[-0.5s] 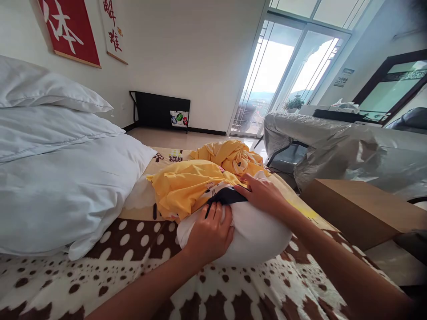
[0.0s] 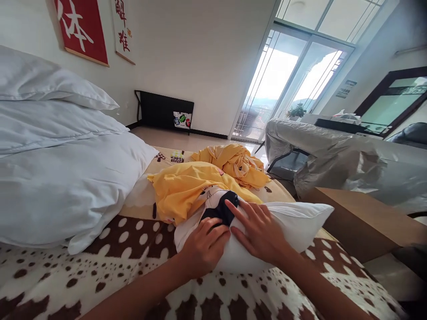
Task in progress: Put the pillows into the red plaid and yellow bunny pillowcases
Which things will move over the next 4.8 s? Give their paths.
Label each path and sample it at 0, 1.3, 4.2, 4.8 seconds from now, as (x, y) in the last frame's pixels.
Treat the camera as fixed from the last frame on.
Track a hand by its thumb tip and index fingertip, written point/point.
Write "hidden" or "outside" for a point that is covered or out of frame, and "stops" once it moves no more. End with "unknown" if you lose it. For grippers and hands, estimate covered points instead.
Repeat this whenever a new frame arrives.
white pillow: (250, 233) (242, 227) (310, 132) (241, 102)
yellow bunny pillowcase: (193, 189) (194, 188) (213, 128) (125, 87)
left hand: (223, 241)/(232, 234) (206, 204)/(208, 200) (253, 184)/(254, 192) (177, 139)/(176, 165)
right hand: (233, 224)/(226, 201) (220, 209)/(218, 208) (222, 171)/(214, 167) (306, 93)/(286, 95)

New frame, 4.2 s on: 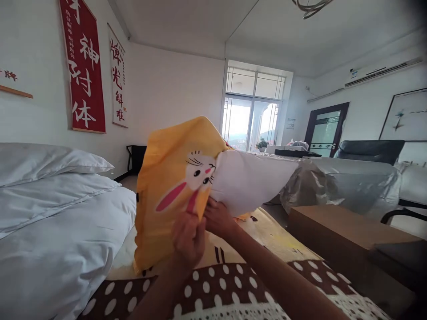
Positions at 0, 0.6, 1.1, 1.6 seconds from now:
white pillow: (230, 182) (188, 176) (121, 179) (213, 252)
yellow bunny pillowcase: (180, 187) (133, 181) hidden hidden
left hand: (201, 218)/(202, 223) (157, 200)/(158, 214) unknown
right hand: (193, 212)/(188, 210) (213, 171)/(216, 164) (126, 216)/(129, 178) (175, 289)/(181, 261)

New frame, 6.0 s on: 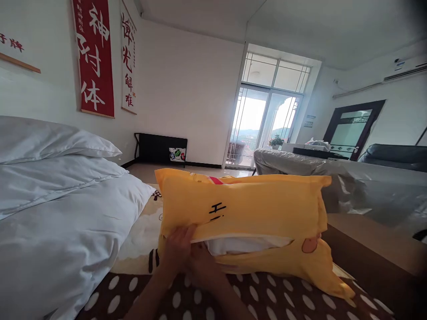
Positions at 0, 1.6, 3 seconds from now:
white pillow: (244, 244) (223, 252) (230, 229)
yellow bunny pillowcase: (244, 222) (229, 209) (228, 207)
left hand: (187, 233)/(196, 226) (135, 231)/(125, 231) (162, 230)/(159, 218)

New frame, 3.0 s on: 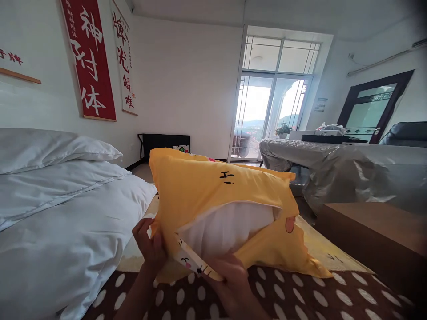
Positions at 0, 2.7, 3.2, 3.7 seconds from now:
white pillow: (225, 228) (237, 313) outside outside
yellow bunny pillowcase: (223, 204) (236, 292) (236, 259) outside
left hand: (157, 231)/(154, 219) (111, 223)/(105, 231) (88, 180)/(79, 193) (106, 204)/(112, 206)
right hand: (203, 270)/(220, 288) (356, 211)/(369, 237) (400, 140)/outside (275, 186)/(276, 212)

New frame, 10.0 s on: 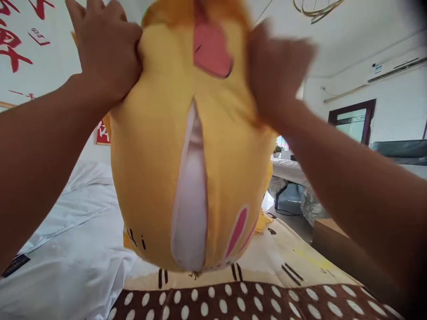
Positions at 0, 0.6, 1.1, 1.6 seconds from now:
white pillow: (191, 191) (197, 247) (197, 239) (200, 241)
yellow bunny pillowcase: (190, 142) (192, 214) (188, 202) (189, 208)
left hand: (142, 44)/(140, 48) (174, 110)/(170, 113) (146, 106)/(143, 114) (158, 94)/(143, 101)

